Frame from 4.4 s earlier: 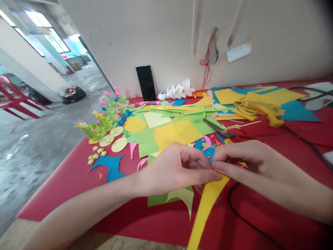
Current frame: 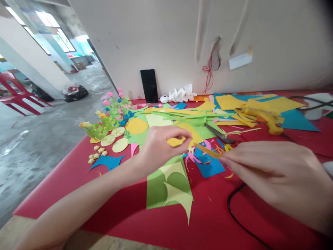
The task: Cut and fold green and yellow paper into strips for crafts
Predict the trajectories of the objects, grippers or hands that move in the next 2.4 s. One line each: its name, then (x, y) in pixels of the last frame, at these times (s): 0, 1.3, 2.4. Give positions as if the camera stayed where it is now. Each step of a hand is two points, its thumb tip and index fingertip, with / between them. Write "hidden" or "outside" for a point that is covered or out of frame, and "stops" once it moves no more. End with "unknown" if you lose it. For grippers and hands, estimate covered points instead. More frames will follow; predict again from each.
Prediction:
yellow paper strip: (211, 152) (205, 160) (214, 159)
left hand: (188, 140)/(191, 140) (203, 164)/(209, 166) (204, 165)/(202, 173)
right hand: (233, 157)/(232, 175) (222, 156)/(215, 154) (224, 158)/(217, 155)

